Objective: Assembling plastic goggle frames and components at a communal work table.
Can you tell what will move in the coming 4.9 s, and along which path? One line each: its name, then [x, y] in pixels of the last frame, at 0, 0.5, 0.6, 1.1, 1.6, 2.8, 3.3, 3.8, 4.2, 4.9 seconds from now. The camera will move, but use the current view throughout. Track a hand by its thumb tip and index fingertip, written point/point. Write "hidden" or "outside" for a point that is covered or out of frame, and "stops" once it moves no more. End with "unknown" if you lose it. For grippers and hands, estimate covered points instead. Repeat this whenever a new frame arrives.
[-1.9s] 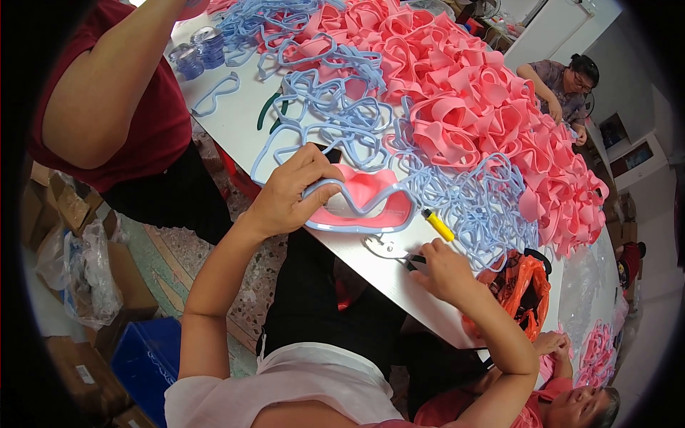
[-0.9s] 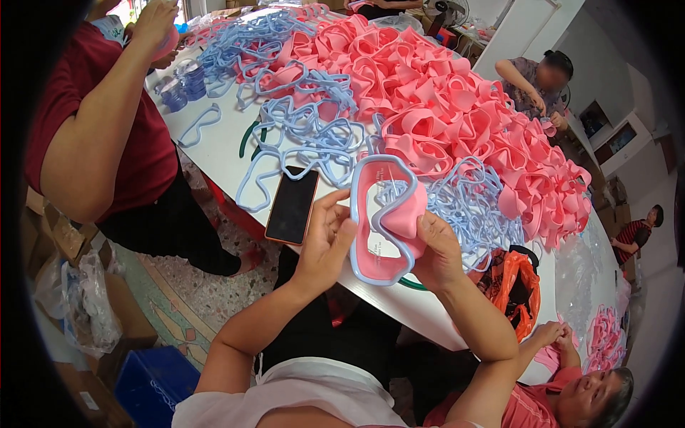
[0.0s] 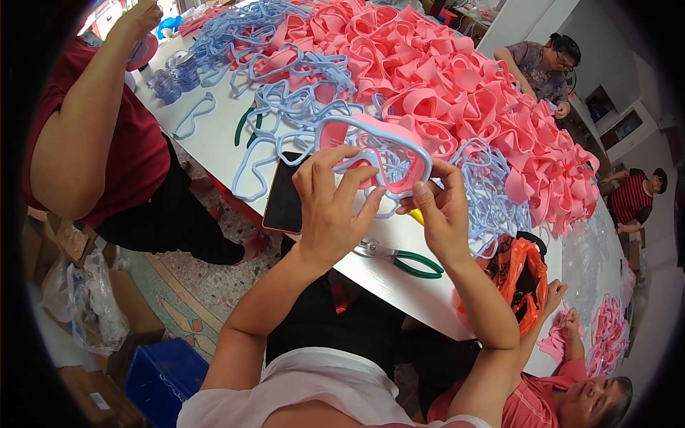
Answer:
pink goggles with light blue frame: [374, 156] [365, 150] [362, 158] [368, 161] [529, 171] [595, 279] stops
black mesh waist pouch with straps: [527, 276] [527, 276] [527, 276] [527, 276] [527, 276] [527, 276] [504, 333] [507, 339] [529, 331] [586, 307]
orange plastic bag: [512, 282] [512, 282] [512, 282] [512, 282] [512, 282] [512, 282] [535, 259] [578, 244] stops
left hand: [377, 191]/[371, 171] [374, 186]/[370, 181] [369, 193]/[370, 192] [322, 157]/[305, 124] [296, 176]/[290, 152] [364, 286]/[373, 269] [492, 321]/[464, 328] [486, 331]/[482, 340] [470, 349]/[480, 342] [453, 351]/[458, 340]
right hand: [416, 183]/[422, 163] [401, 193]/[417, 166] [404, 192]/[414, 168] [423, 188]/[424, 167] [541, 190]/[556, 185] [523, 307]/[546, 301] [526, 311]/[529, 306] [541, 274]/[535, 278] [557, 259]/[551, 257] [674, 269]/[670, 255]

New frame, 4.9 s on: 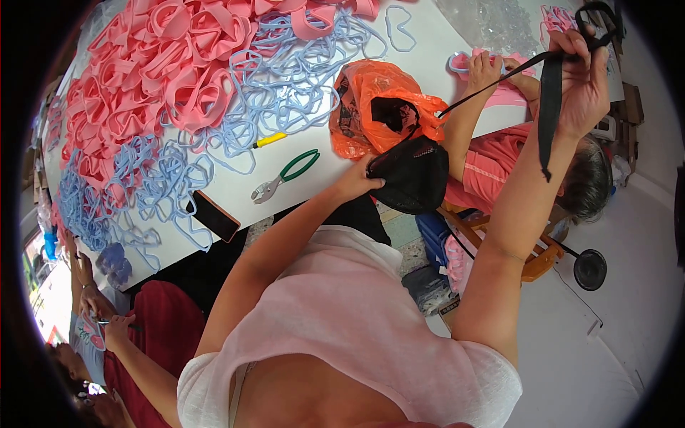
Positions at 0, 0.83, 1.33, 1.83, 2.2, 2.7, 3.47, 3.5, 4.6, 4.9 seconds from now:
black mesh waist pouch with straps: [409, 174] [402, 182] [399, 190] [430, 173] [484, 116] [367, 125] [253, 82] [247, 67] [279, 104] [305, 109]
left hand: [383, 181]/[382, 166] [380, 260]/[370, 235] [454, 271]/[468, 251] [440, 269]/[458, 263] [398, 153]/[404, 132] [488, 9]/outside outside outside [209, 48]/[211, 33] [246, 76]/[245, 63]

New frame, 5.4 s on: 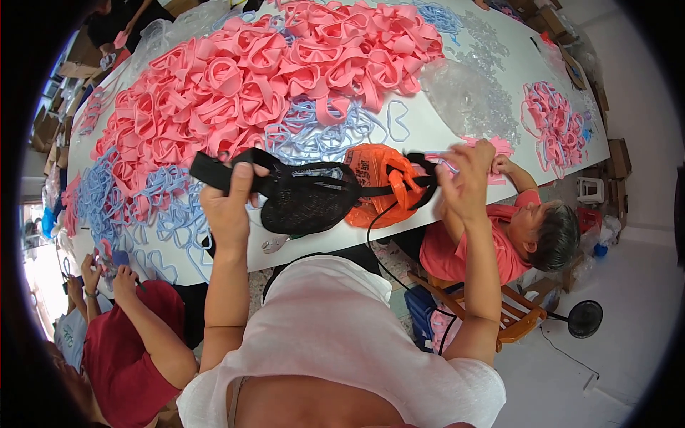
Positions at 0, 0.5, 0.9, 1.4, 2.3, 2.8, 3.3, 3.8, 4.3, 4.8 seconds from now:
black mesh waist pouch with straps: [308, 197] [254, 194] [214, 207] [282, 190] [272, 176] [297, 179] [346, 178] [359, 165] [350, 168] [342, 235]
orange plastic bag: [383, 186] [383, 186] [383, 186] [383, 186] [377, 180] [374, 213] stops
left hand: [243, 162]/[259, 168] [80, 244]/[99, 224] [58, 295]/[66, 281] [122, 180]/[155, 153] [212, 145]/[226, 139] [226, 150]/[240, 147] [284, 172]/[291, 174] [384, 153]/[382, 124] [494, 172]/[480, 176] [495, 252]/[481, 264]
right hand: [439, 169]/[442, 154] [392, 192]/[390, 174] [400, 179]/[394, 163] [411, 184]/[402, 165] [397, 182]/[419, 159] [481, 149]/[480, 146] [581, 147]/[577, 140] unknown

